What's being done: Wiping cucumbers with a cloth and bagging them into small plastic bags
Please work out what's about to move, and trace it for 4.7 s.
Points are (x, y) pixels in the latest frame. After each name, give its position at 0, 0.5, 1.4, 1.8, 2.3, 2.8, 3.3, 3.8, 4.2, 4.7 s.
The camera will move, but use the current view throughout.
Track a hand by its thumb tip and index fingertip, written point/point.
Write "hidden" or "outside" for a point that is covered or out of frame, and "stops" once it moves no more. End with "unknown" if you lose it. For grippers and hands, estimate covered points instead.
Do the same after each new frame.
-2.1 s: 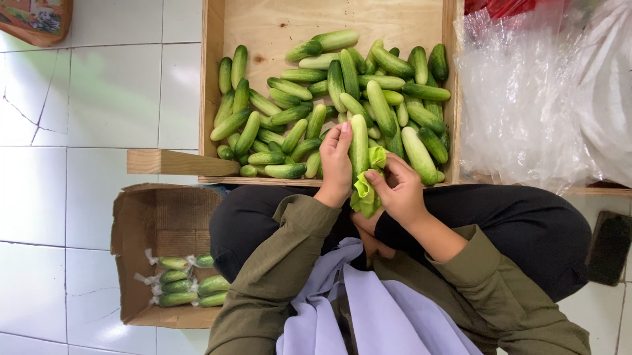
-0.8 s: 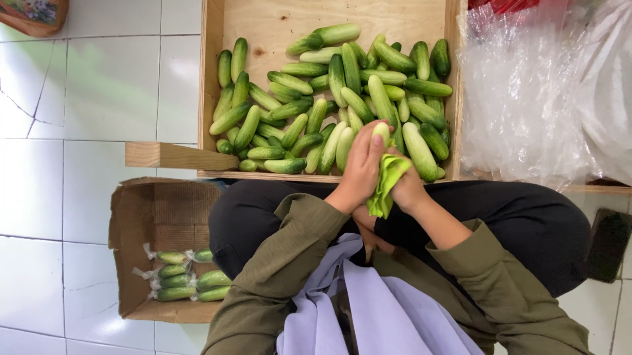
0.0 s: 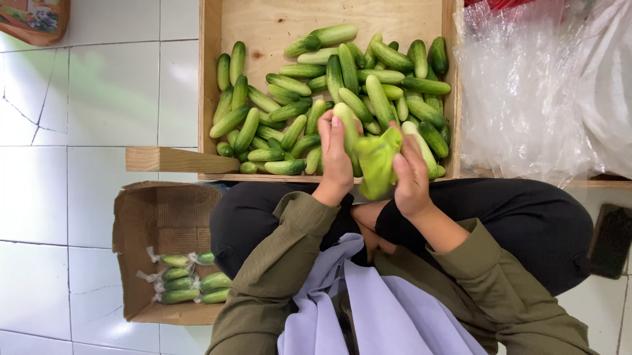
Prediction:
green cucumber with pale end: (350, 133) (382, 141) (388, 137) (432, 126) (446, 123) (485, 103) (439, 126) (473, 112) (472, 122) (431, 136)
lime green cloth: (378, 162) (386, 149) (380, 160) stops
small clear plastic bag: hidden hidden hidden hidden hidden (461, 61) (390, 127) (403, 116) (398, 113) (401, 130)
left hand: (334, 118)/(342, 113) (359, 138)/(387, 126) (385, 127)/(385, 112) (440, 103)/(436, 91) (482, 96)/(467, 75) (447, 66)/(445, 49) (377, 123)/(363, 105) (389, 124)/(382, 120) (386, 127)/(373, 116) (387, 138)/(389, 120)
right hand: (399, 152)/(394, 122) (388, 152)/(391, 142) (382, 154)/(393, 121) (422, 138)/(430, 113) (442, 133)/(445, 108) (471, 120)/(479, 97) (409, 136)/(430, 120) (450, 132)/(474, 95) (467, 141)/(507, 134) (434, 149)/(459, 127)

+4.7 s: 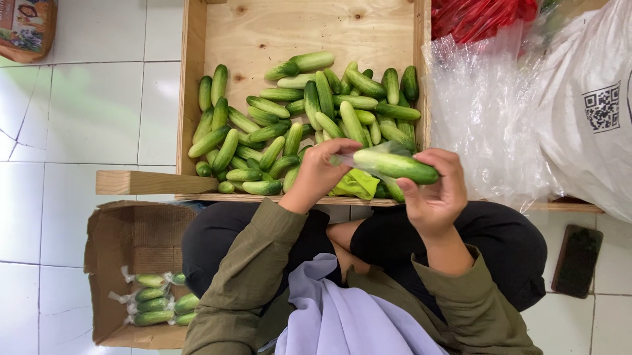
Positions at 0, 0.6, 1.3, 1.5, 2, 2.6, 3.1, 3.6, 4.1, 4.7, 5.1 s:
green cucumber with pale end: (396, 166) (352, 179) (357, 175) (348, 175) (335, 168) (357, 180) (354, 176) (344, 169) (348, 166) (346, 159) (356, 167)
small clear plastic bag: (373, 156) (363, 174) (373, 139) (340, 126) (325, 117) (388, 158) (383, 154) (338, 120) (338, 126) (340, 139) (355, 133)
left hand: (360, 163)/(362, 147) (373, 181)/(365, 175) (372, 179)/(371, 146) (344, 142)/(358, 142) (322, 136)/(335, 134) (374, 175)/(379, 173) (369, 170)/(374, 168) (338, 141)/(344, 120) (352, 156)/(348, 121) (360, 164)/(358, 137) (367, 162)/(374, 147)
right hand: (398, 178)/(421, 158) (372, 200)/(386, 143) (354, 184)/(361, 174) (350, 187)/(361, 167) (371, 168)/(379, 172) (403, 153)/(403, 153) (454, 139)/(449, 130) (357, 174)/(358, 166) (382, 163)/(379, 151) (386, 160)/(382, 157) (383, 164)/(379, 161)

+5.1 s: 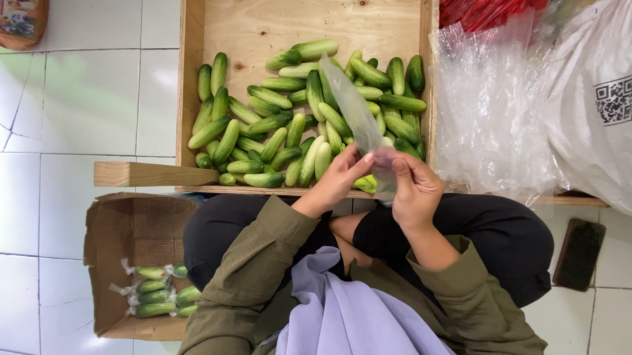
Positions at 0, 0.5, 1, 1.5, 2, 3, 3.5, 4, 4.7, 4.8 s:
green cucumber with pale end: (361, 161) (364, 164) (370, 161) (375, 167) (334, 137) (353, 167) (365, 166) (379, 183) (369, 188) (375, 189)
small clear plastic bag: (360, 126) (361, 134) (394, 134) (396, 142) (335, 103) (327, 111) (391, 136) (402, 160) (394, 158) (395, 173)
left hand: (373, 155)/(379, 141) (366, 157)/(370, 140) (386, 166)/(375, 155) (390, 172)/(386, 163) (343, 140)/(349, 129) (367, 159)/(356, 137) (378, 176)/(372, 157) (389, 198)/(389, 179) (389, 202)/(392, 187) (391, 206)/(390, 200)
right hand: (390, 158)/(386, 155) (394, 159)/(390, 157) (393, 159)/(397, 147) (412, 149)/(410, 147) (355, 171)/(362, 157) (366, 163)/(369, 161) (369, 179)/(378, 160) (437, 146)/(433, 151) (362, 172)/(361, 158) (394, 155)/(382, 160)

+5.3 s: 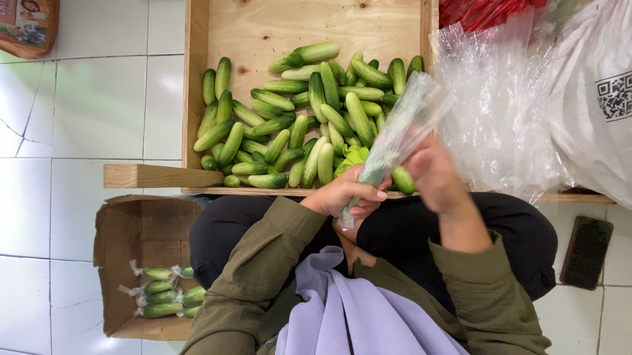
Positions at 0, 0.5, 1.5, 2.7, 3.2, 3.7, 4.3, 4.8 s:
green cucumber with pale end: (363, 184) (378, 183) hidden (406, 181) (397, 147) (378, 146) (371, 148) (365, 149)
small clear plastic bag: (390, 146) (409, 159) (382, 164) (403, 185) (393, 153) (375, 145) (355, 143) (360, 146)
left hand: (386, 198)/(382, 193) (394, 195)/(386, 191) (374, 172)/(375, 162) (373, 143)/(378, 143) (371, 138)/(364, 138) (368, 141)/(365, 139) (357, 140)/(354, 135) (357, 142)/(357, 142)
right hand: (413, 147)/(395, 131) (395, 149)/(390, 175) (367, 182)/(377, 142) (371, 155)/(365, 151) (372, 155)/(367, 161) (358, 159)/(353, 159) (355, 164)/(355, 150) (357, 160)/(355, 158)

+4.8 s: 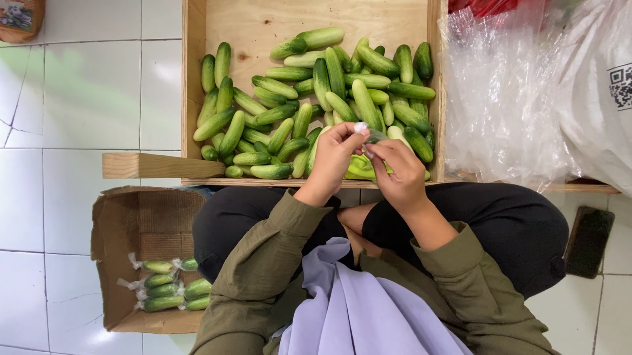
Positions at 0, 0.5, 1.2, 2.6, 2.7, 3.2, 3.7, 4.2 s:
green cucumber with pale end: (375, 139) (382, 137) (394, 134) hidden hidden (368, 185) (365, 183) (380, 178)
small clear plastic bag: (370, 136) (381, 137) (389, 134) (380, 144) (381, 142) (371, 178) (366, 180) (379, 174)
left hand: (366, 132)/(366, 132) (384, 138)/(385, 142) (384, 138)/(384, 139) (378, 147)/(381, 142) (379, 141)/(383, 136) (377, 144)/(378, 145) (380, 161)/(370, 159) (395, 160)/(385, 156)
right hand: (368, 150)/(366, 147) (381, 145)/(386, 147) (387, 141)/(391, 145) (384, 146)/(388, 147) (384, 143)/(388, 145) (387, 153)/(386, 153) (382, 160)/(383, 152) (389, 151)/(391, 151)

